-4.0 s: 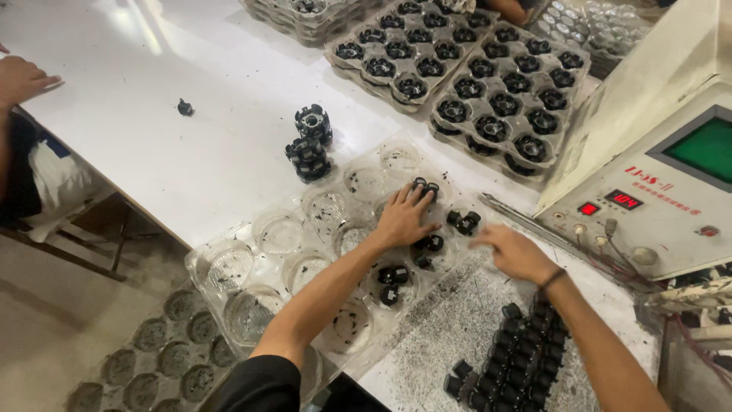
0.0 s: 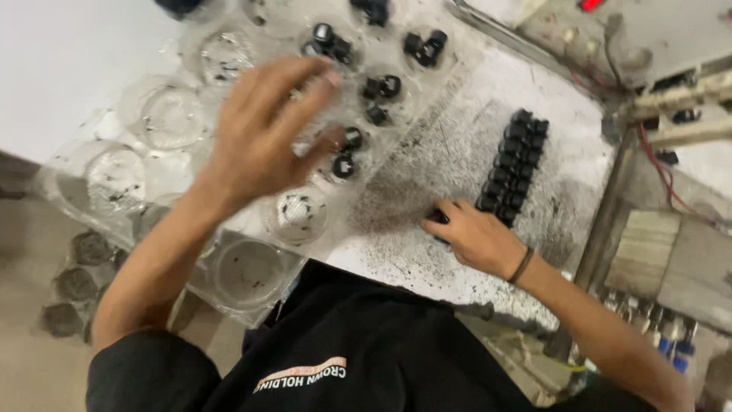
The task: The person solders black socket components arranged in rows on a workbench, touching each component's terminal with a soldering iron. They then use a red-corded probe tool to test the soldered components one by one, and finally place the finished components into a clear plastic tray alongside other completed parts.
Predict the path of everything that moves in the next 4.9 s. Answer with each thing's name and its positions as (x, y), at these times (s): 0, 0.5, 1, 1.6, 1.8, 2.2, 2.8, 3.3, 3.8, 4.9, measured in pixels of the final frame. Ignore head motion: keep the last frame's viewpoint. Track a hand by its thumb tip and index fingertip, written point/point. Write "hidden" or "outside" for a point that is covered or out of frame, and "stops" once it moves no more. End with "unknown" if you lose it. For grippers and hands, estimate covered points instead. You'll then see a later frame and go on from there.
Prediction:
bunch of black socket components: (439, 220) (439, 179) (399, 78) outside stops
bunch of black socket components: hidden hidden hidden (507, 134) (507, 130) (498, 114) outside outside stops
bunch of black socket components: hidden hidden hidden hidden hidden hidden hidden hidden (500, 128) (251, 51)
left hand: (343, 140)/(331, 98) (283, 100)/(265, 71) (286, 93)/(265, 42) (303, 93)/(282, 37) (305, 95)/(285, 39) (306, 97)/(286, 44) (307, 91)/(287, 34) (277, 55)/outside (296, 91)/(278, 36) (276, 42)/outside
right hand: (450, 240)/(425, 224) (428, 193)/(420, 169) unknown

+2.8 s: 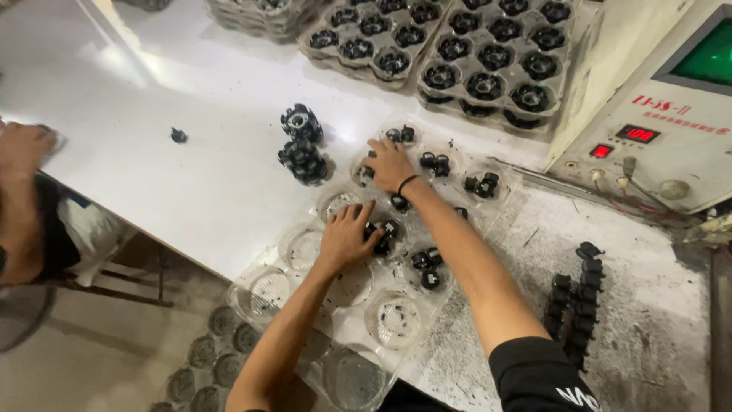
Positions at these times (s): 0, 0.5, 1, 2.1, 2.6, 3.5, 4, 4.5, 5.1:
bunch of black socket components: hidden hidden (572, 261) (352, 206) (351, 202) (351, 194) stops
bunch of black socket components: hidden hidden hidden (573, 292) (565, 275) (402, 312) stops
bunch of black socket components: hidden hidden hidden hidden hidden (570, 321) (562, 303) (572, 288) (583, 336)
left hand: (385, 230)/(373, 194) (366, 207)/(350, 177) (377, 230)/(368, 196) (366, 200)/(345, 171) (388, 216)/(374, 181) (386, 213)/(374, 181) (388, 211)/(376, 179) (388, 210)/(376, 179) (389, 209)/(372, 170)
right hand: (373, 165)/(358, 157) (523, 221)/(520, 194) (562, 260)/(567, 244) (375, 216)/(370, 206) (527, 280)/(537, 259) (438, 307)/(437, 286) (528, 300)/(543, 286) (556, 269)/(563, 281) (614, 304)/(589, 313)

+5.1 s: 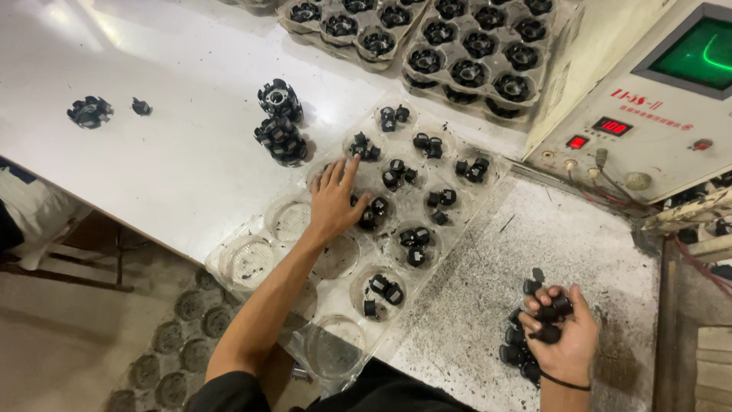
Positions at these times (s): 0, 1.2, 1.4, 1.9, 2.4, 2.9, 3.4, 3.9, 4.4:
bunch of black socket components: (550, 316) (332, 256) stops
bunch of black socket components: hidden (529, 294) (534, 284) (521, 265) (514, 268) (289, 223) (299, 217) (299, 217) hidden
bunch of black socket components: (518, 358) (518, 358) (518, 358) (518, 358) (518, 358) (518, 358) (522, 350) stops
left hand: (370, 193)/(354, 152) (354, 181)/(354, 174) (356, 181)/(356, 173) (355, 183)/(354, 173) (357, 187)/(354, 176) (269, 210)/(277, 181) (309, 232)/(302, 208) (305, 234)/(300, 210) (342, 247)/(341, 209)
right hand: (578, 286)/(556, 295) (499, 301)/(510, 276) (509, 289)/(518, 277) (510, 262)/(514, 260) (505, 242)/(497, 249) (278, 233)/(284, 218) (469, 318)/(465, 278) (508, 344)/(520, 333) (505, 347)/(520, 325)

